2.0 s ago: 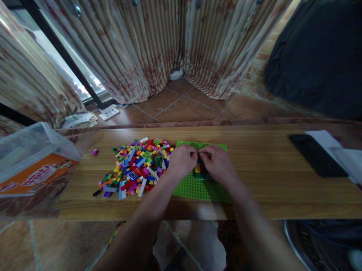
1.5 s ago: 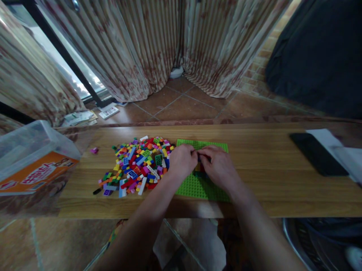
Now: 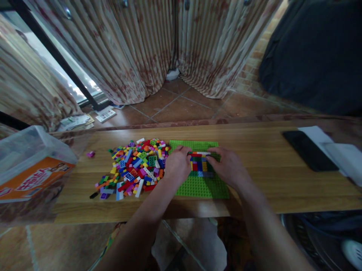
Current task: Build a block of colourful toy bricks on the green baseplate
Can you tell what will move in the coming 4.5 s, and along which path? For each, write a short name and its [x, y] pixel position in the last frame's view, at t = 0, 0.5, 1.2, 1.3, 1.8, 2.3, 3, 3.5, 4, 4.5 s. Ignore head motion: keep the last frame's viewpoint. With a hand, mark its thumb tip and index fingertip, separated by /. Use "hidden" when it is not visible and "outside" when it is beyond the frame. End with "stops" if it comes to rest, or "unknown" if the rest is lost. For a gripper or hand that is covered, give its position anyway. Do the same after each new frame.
orange brick: hidden hidden [162, 174] [162, 174] [161, 174] [160, 172] [165, 170] [165, 169] [182, 158] [202, 160]
left hand: [188, 156]/[191, 153] [164, 146]/[171, 138] [152, 162]/[158, 158] [151, 162]/[158, 158] [150, 161]/[158, 156] [150, 157]/[158, 156] [153, 150]/[157, 153] stops
right hand: [208, 156]/[206, 152] [200, 152]/[196, 151] [187, 156]/[183, 157] [179, 160]/[176, 161] [163, 180]/[160, 176] [160, 177]/[158, 174] [165, 174]/[163, 171] [167, 174]/[162, 169] [184, 162]/[180, 156] [203, 163]/[202, 157]

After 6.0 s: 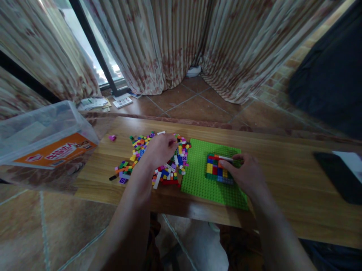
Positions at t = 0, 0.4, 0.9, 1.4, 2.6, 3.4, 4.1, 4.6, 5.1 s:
dark green brick: hidden hidden [172, 151] [172, 151] [174, 151] [209, 153] hidden hidden [195, 149]
left hand: [176, 144]/[178, 149] [176, 144]/[178, 149] [175, 157]/[178, 149] [171, 156]/[178, 152] [174, 157]/[182, 151] [212, 154]/[215, 149] [214, 151]/[210, 156] [214, 149]/[209, 153] [211, 147]/[210, 150]
right hand: [221, 161]/[232, 159] [221, 160]/[231, 158] [245, 148]/[239, 155] [234, 149]/[229, 154] [224, 151]/[221, 156] [210, 158]/[211, 150] [208, 158]/[208, 156] [208, 159]/[210, 157] [209, 151]/[206, 150]

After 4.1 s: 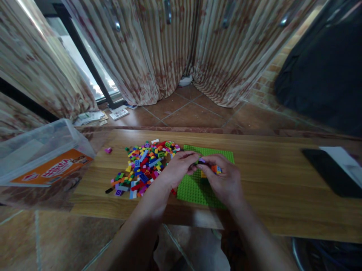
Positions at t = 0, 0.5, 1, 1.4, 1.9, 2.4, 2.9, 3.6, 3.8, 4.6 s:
dark green brick: hidden hidden [186, 156] [185, 157] [161, 144] [166, 150] hidden hidden hidden [197, 164]
lime green brick: hidden hidden hidden hidden [173, 145] [178, 154] [199, 158] [222, 166] stops
left hand: [204, 156]/[201, 162] [203, 155]/[200, 159] [201, 153]/[201, 156] [197, 154]/[199, 155] [176, 140]/[175, 141] [181, 148]/[181, 149] [191, 147]/[191, 153] [193, 153]/[197, 154] [193, 154]/[197, 154] [202, 167]/[203, 166]
right hand: [199, 164]/[199, 162] [199, 165]/[200, 162] [200, 157]/[197, 156] [200, 156]/[197, 156] [178, 161]/[174, 160] [181, 158]/[179, 149] [199, 162]/[199, 155] [220, 170]/[219, 164] [218, 168]/[219, 161] [221, 169]/[218, 165]

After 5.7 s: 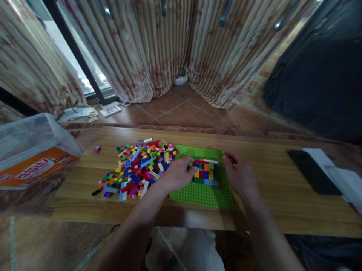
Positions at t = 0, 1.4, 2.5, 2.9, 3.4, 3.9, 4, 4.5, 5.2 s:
dark green brick: [191, 164] [180, 154] [187, 158] [197, 164] [200, 166] [200, 167] stops
left hand: [196, 168]/[197, 164] [186, 157]/[189, 149] [190, 162]/[191, 159] [193, 167]/[198, 163] [198, 168]/[197, 168] [201, 174]/[196, 175] [201, 173]/[196, 175] [200, 173]/[199, 172] [198, 172]/[198, 172]
right hand: [223, 157]/[222, 154] [228, 152]/[223, 149] [214, 156]/[210, 155] [213, 156]/[209, 155] [212, 158]/[208, 156] [211, 158]/[206, 158] [211, 159]/[206, 158] [203, 162]/[205, 156] [201, 163]/[202, 159]

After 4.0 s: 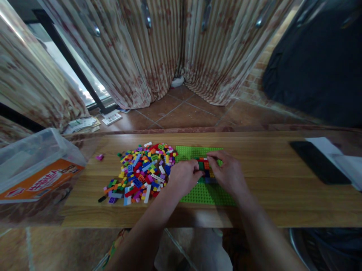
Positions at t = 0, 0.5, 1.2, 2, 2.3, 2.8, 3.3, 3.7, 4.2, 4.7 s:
left hand: [202, 173]/[198, 174] [200, 172]/[199, 172] [199, 172]/[199, 172] [168, 151]/[173, 153] [161, 152]/[168, 150] [165, 158]/[171, 152] [164, 160]/[170, 159] [161, 160]/[169, 158] [163, 163]/[171, 160] [165, 161]/[170, 163]
right hand: [210, 157]/[206, 157] [203, 161]/[205, 155] [202, 163]/[203, 158] [223, 148]/[217, 150] [218, 151]/[215, 152] [213, 154]/[210, 155] [210, 155]/[207, 157] [209, 157]/[206, 158] [208, 157]/[205, 159] [217, 154]/[214, 156]

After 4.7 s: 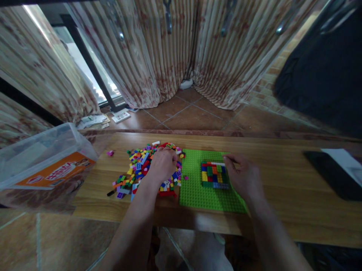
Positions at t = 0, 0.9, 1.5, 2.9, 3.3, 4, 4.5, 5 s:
small red brick: hidden [191, 159] [205, 163] [224, 168] stops
small teal brick: hidden hidden [200, 165] [194, 164] [193, 163] [192, 163] [194, 165] hidden
left hand: [172, 161]/[177, 164] [192, 158]/[193, 157] [201, 162]/[201, 158] [196, 161]/[198, 159] [195, 161]/[198, 159] [195, 161]/[197, 158] [195, 163]/[198, 160] [185, 157]/[189, 155]
right hand: [226, 158]/[222, 159] [204, 166]/[203, 161] [208, 161]/[204, 159] [225, 166]/[224, 168] [223, 165]/[223, 167] [222, 164]/[224, 166] [220, 165]/[225, 168] [232, 156]/[230, 163]

